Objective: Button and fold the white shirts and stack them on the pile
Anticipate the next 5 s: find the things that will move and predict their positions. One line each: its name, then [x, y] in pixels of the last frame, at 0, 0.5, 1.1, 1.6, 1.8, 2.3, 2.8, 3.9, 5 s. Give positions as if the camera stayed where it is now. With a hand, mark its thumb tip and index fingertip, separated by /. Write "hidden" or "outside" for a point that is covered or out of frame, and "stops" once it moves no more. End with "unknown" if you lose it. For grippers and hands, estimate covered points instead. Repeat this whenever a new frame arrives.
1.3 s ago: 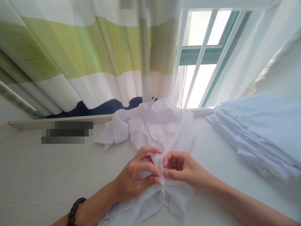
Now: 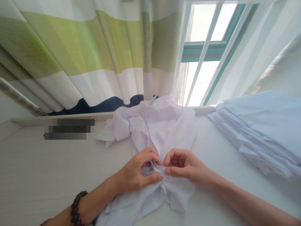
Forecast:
white button-up shirt: [154, 154] [154, 154] [154, 154] [154, 154] [154, 155] [153, 155] [154, 155] [154, 156] [156, 167]
left hand: [162, 177]/[161, 170] [160, 177]/[159, 173] [158, 173]/[159, 172] [158, 166]/[157, 167] [157, 167]/[157, 168] [157, 169]/[156, 167] [160, 165]/[157, 166] [154, 164]/[159, 164] [120, 131]/[114, 147]
right hand: [166, 173]/[167, 166] [166, 171]/[166, 165] [164, 173]/[166, 167] [163, 175]/[165, 166] [161, 172]/[164, 170] [162, 169]/[161, 173] [162, 164]/[163, 172] [174, 171]/[167, 169] [241, 151]/[257, 157]

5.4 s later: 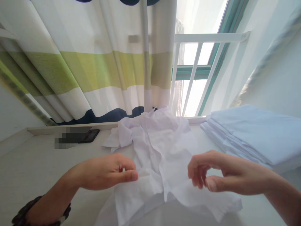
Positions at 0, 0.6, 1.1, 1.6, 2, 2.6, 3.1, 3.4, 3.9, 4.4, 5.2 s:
white button-up shirt: [160, 166] [160, 168] [160, 168] [160, 161] [156, 163] [159, 152] [161, 143] [160, 143] [161, 142] [162, 145] [157, 149]
left hand: [128, 143]/[130, 139] [145, 157]/[146, 144] [153, 151]/[152, 138] [154, 141]/[156, 132] [154, 165]/[156, 152] [153, 127]/[152, 129] [152, 118]/[149, 117] [149, 115]/[152, 113] [141, 128]/[151, 124] [143, 119]/[146, 115] [135, 126]/[139, 118]
right hand: [198, 174]/[194, 177] [179, 164]/[175, 150] [170, 147]/[169, 136] [164, 137]/[164, 131] unknown

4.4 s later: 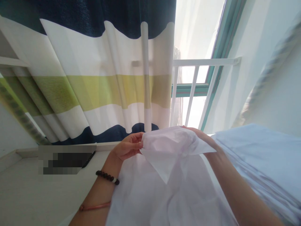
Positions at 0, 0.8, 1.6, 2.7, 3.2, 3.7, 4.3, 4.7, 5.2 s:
white button-up shirt: [167, 181] [162, 186] [160, 185] [163, 188] [161, 189] [161, 190] stops
left hand: [145, 145]/[148, 140] [136, 153]/[141, 142] [135, 148]/[139, 134] [144, 141]/[153, 155] [145, 148]/[150, 140] [157, 157]/[154, 149] [154, 153]/[147, 147] [153, 144]/[139, 149] [147, 137]/[136, 144]
right hand: [181, 127]/[178, 130] [176, 139]/[174, 142] [177, 136]/[174, 140] [175, 128]/[175, 138] [173, 132]/[171, 136] [171, 131]/[166, 129] [168, 134]/[166, 136] [167, 150]/[164, 139] [174, 148]/[174, 151]

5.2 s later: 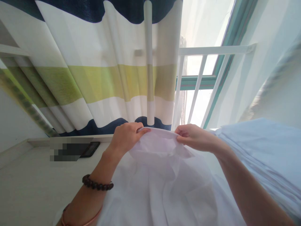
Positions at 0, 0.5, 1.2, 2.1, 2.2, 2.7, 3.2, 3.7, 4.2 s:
left hand: [150, 129]/[138, 136] [150, 132]/[148, 134] [152, 142]/[145, 139] [150, 144]/[147, 141] [148, 140]/[147, 140] [154, 143]/[151, 143] [143, 132]/[145, 134] [138, 140]/[137, 146] [142, 131]/[142, 133]
right hand: [177, 140]/[177, 143] [178, 139]/[179, 143] [182, 135]/[181, 143] [174, 132]/[174, 136] [176, 130]/[175, 136] [172, 130]/[171, 135] [179, 132]/[174, 132] [177, 135]/[184, 142] [178, 137]/[177, 142]

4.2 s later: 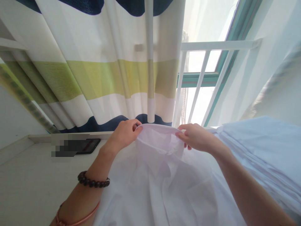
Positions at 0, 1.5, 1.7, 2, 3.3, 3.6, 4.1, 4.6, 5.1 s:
left hand: [142, 128]/[142, 130] [147, 134]/[138, 142] [149, 135]/[141, 142] [144, 127]/[145, 122] [147, 139]/[144, 141] [142, 139]/[142, 145] [137, 143]/[135, 148] [144, 137]/[155, 131] [159, 153]/[156, 159]
right hand: [178, 134]/[178, 140] [174, 131]/[174, 130] [173, 130]/[175, 128] [171, 132]/[173, 135] [174, 129]/[171, 135] [172, 132]/[170, 139] [178, 138]/[178, 141] [177, 131]/[181, 140] [187, 135]/[182, 133]

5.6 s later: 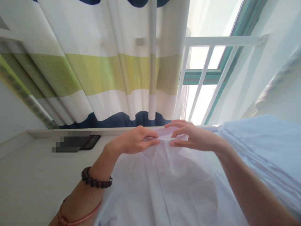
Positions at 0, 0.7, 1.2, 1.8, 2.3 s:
white button-up shirt: [164, 179] [163, 179] [162, 166] [152, 175] [153, 180]
left hand: [160, 141]/[158, 147] [155, 141]/[152, 137] [152, 117]/[151, 113] [137, 173]/[138, 155] [121, 160]/[125, 149]
right hand: [172, 145]/[173, 146] [175, 134]/[181, 136] [163, 115]/[163, 115] [160, 153]/[164, 140] [191, 141]/[191, 150]

